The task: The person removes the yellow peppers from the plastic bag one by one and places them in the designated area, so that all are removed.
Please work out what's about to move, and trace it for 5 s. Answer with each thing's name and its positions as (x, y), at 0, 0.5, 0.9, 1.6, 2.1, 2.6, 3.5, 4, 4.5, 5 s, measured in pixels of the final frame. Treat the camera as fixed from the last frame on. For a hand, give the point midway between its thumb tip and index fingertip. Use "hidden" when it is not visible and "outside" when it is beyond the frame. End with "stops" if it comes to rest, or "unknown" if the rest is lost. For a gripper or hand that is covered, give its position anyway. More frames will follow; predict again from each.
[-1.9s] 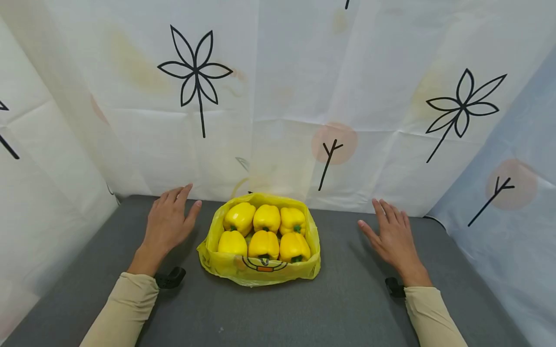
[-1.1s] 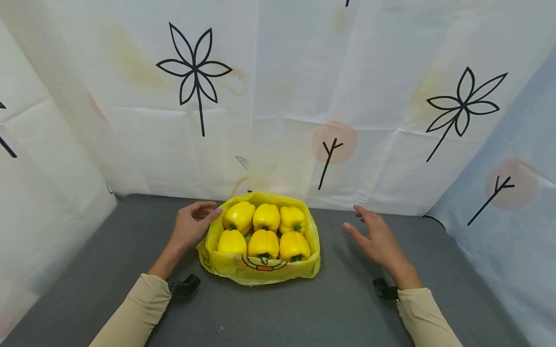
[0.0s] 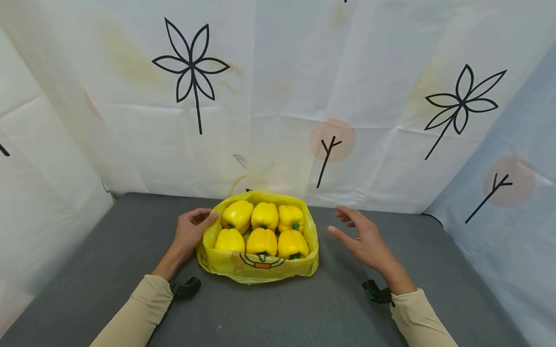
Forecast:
yellow bell pepper: (292, 245) (292, 245) (292, 245) (292, 245) (292, 245) (292, 245) (292, 247) (292, 249) (294, 242) (296, 229)
right hand: (333, 219) (330, 219) (322, 215) (300, 223) (295, 231) (295, 237) (291, 248) (289, 251) (292, 244) (297, 230)

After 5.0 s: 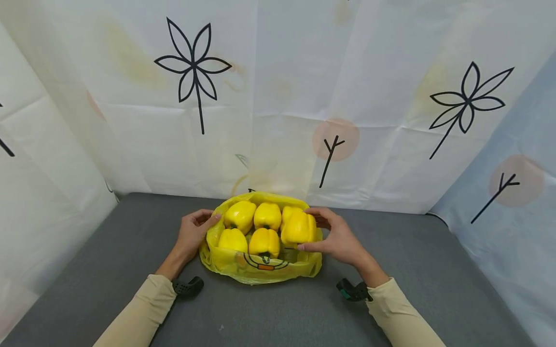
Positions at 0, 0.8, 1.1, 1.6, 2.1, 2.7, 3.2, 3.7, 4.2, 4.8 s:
yellow bell pepper: (299, 229) (328, 206) (339, 204) (345, 210) (340, 218) stops
right hand: (300, 230) (332, 204) (343, 200) (348, 204) (343, 212) stops

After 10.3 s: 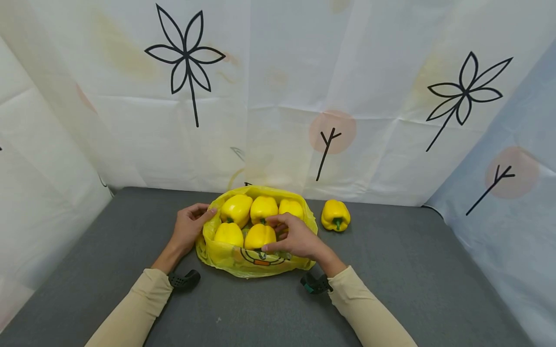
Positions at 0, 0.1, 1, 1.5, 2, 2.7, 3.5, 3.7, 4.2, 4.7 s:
yellow bell pepper: (260, 237) (260, 238) (260, 241) (269, 225) (296, 206) (329, 195) (361, 198) (368, 199) (373, 207) (369, 216)
right hand: (263, 235) (263, 235) (259, 242) (270, 224) (298, 205) (333, 193) (366, 194) (373, 195) (377, 202) (373, 211)

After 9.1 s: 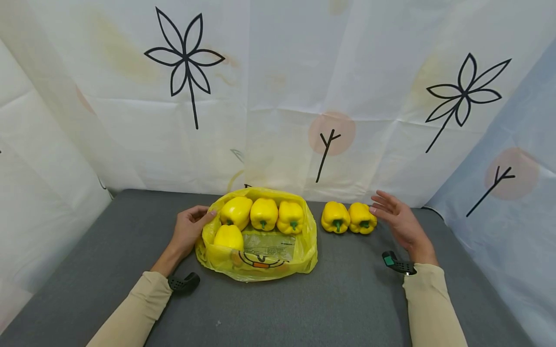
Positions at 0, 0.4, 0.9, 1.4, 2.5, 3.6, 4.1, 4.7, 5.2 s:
right hand: (374, 199) (373, 195) (356, 194) (340, 196) (271, 211) (245, 220) (238, 228) (233, 236) (230, 239)

